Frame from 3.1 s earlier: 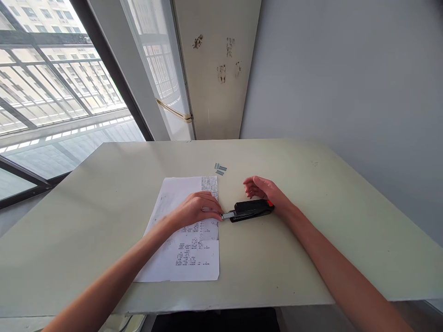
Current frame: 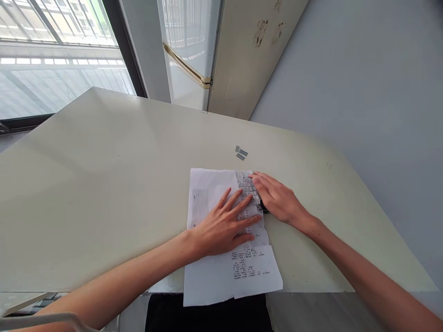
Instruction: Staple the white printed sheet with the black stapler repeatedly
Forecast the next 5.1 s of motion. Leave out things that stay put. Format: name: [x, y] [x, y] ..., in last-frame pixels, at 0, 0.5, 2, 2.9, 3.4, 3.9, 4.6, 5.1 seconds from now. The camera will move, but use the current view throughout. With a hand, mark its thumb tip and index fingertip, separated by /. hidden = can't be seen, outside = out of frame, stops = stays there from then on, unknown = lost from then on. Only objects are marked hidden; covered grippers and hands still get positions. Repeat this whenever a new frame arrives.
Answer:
black stapler: [265, 207] [263, 207] [303, 209] [331, 201] [350, 195] [252, 184] [245, 183] [243, 183]
white printed sheet: [228, 232] [228, 233] [219, 234] [323, 206] [313, 206] stops
left hand: [255, 238]/[264, 219] [253, 237]/[263, 218] [189, 257]/[204, 220] [310, 217]/[304, 191] [301, 198]/[298, 187] [221, 162]/[221, 168] [219, 157]/[219, 166] [214, 155]/[215, 163]
right hand: [254, 179]/[245, 178] [254, 181]/[246, 179] [307, 217]/[303, 207] unknown

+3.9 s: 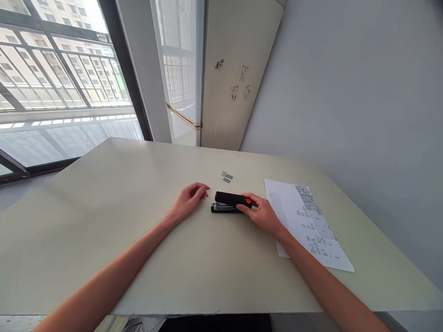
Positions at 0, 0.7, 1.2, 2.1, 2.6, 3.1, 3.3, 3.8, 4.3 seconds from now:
black stapler: [233, 202] [230, 208] [229, 209] [229, 209] [213, 211] [224, 198] [229, 196] [228, 198] [224, 195]
left hand: [207, 186]/[210, 191] [206, 182]/[208, 189] [201, 181]/[204, 188] [196, 176]/[201, 185] [185, 181]/[191, 178] [184, 180]/[190, 179] [193, 188]/[199, 177] [200, 203]/[209, 187] [201, 202]/[207, 184]
right hand: [237, 204]/[237, 200] [234, 207]/[232, 202] [244, 195]/[236, 196] [232, 208]/[232, 203] [216, 200]/[212, 212] [219, 195]/[221, 197] [223, 194]/[228, 193] [223, 199]/[229, 195] [220, 198]/[227, 193]

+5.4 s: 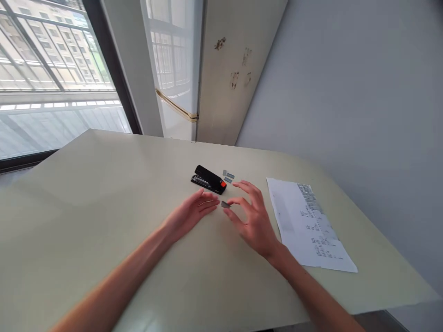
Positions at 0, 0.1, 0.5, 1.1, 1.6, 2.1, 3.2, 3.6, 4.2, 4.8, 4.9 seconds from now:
white printed sheet: [303, 220] [303, 220] [303, 220] [303, 220] [303, 220] [303, 220] [303, 220] [303, 220] [284, 230] [245, 246] [243, 247]
strip of staples: [225, 205] [262, 200] [342, 212] stops
left hand: [204, 189]/[211, 195] [207, 191]/[203, 200] [206, 187]/[197, 199] [211, 187]/[216, 196] [217, 193]/[224, 183] [206, 185]/[205, 187] [191, 180]/[202, 183] [189, 181]/[199, 181] [193, 182]/[199, 183] [226, 219]/[233, 209] [224, 215]/[229, 208]
right hand: [228, 209]/[227, 206] [263, 207]/[262, 203] [343, 212]/[345, 216] [282, 205]/[276, 206] [271, 202]/[268, 207] [278, 201]/[273, 202] [287, 205]/[282, 196] [307, 241]/[310, 222] [279, 263]/[289, 236] [268, 279]/[274, 248] [256, 284]/[260, 253]

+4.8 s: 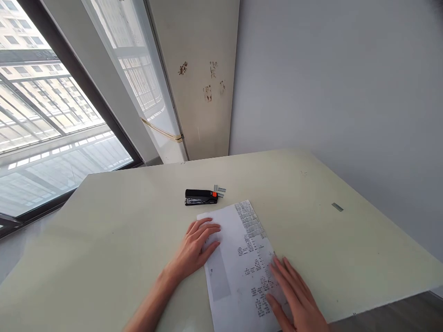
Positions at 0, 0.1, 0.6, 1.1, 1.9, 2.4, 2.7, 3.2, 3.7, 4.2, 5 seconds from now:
black stapler: [201, 196] [201, 196] [201, 196] [201, 196] [201, 196] [201, 196] [201, 196] [204, 196] [264, 236] stops
white printed sheet: [242, 267] [240, 268] [208, 274] [204, 269] stops
left hand: [219, 243]/[224, 233] [217, 240]/[221, 231] [201, 228]/[203, 226] [200, 227]/[200, 223] [198, 224]/[200, 222] [194, 220]/[195, 218] [193, 205]/[194, 198] [205, 197]/[205, 191] [266, 242]/[263, 231] [264, 250]/[259, 222] [234, 250]/[234, 231]
right hand: [269, 294]/[269, 263] [260, 300]/[257, 271] [246, 313]/[236, 295] [287, 259]/[282, 258] [286, 260]/[280, 256] [285, 259]/[280, 258] [287, 259]/[281, 258] [288, 260]/[280, 257] [294, 253]/[288, 249] [293, 258]/[290, 235] [289, 258]/[286, 238]

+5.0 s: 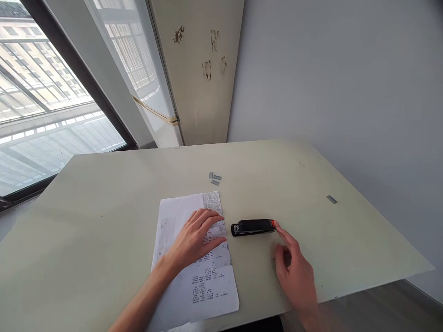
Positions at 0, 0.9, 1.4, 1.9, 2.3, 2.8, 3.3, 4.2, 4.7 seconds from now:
white printed sheet: [194, 255] [194, 255] [194, 255] [176, 256] [173, 253] stops
strip of staples: [215, 183] [215, 183] [215, 183] [215, 183] [215, 183] [216, 188] [217, 227] [226, 232] [229, 237]
left hand: [225, 239]/[226, 220] [236, 233]/[235, 230] [220, 234]/[221, 231] [200, 245]/[201, 219] [210, 194]/[213, 187] [215, 189]/[215, 190] [215, 230]/[220, 227] [227, 233]/[225, 230] [226, 241]/[223, 241]
right hand: [278, 247]/[277, 228] [271, 250]/[270, 222] [271, 250]/[269, 224] [271, 251]/[269, 225] [272, 252]/[268, 226] [270, 251]/[267, 227] [272, 250]/[268, 227] [272, 250]/[267, 228] [271, 247]/[276, 220]

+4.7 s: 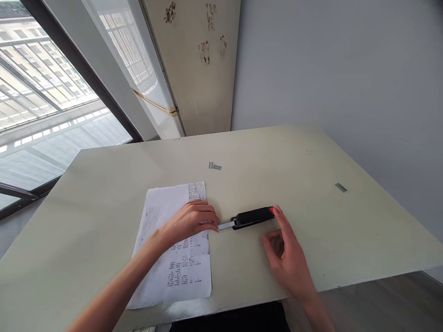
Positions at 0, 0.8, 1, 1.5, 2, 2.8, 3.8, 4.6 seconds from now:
white printed sheet: [174, 239] [174, 239] [174, 239] [174, 239] [175, 240] [209, 247] [216, 250] [219, 250]
left hand: [222, 229]/[220, 229] [245, 222]/[239, 212] [246, 222]/[240, 213] [247, 224]/[240, 213] [186, 192]/[184, 186] [210, 193]/[205, 195] [233, 271]/[242, 244] [236, 272]/[244, 244]
right hand: [268, 236]/[275, 209] [270, 228]/[283, 209] stops

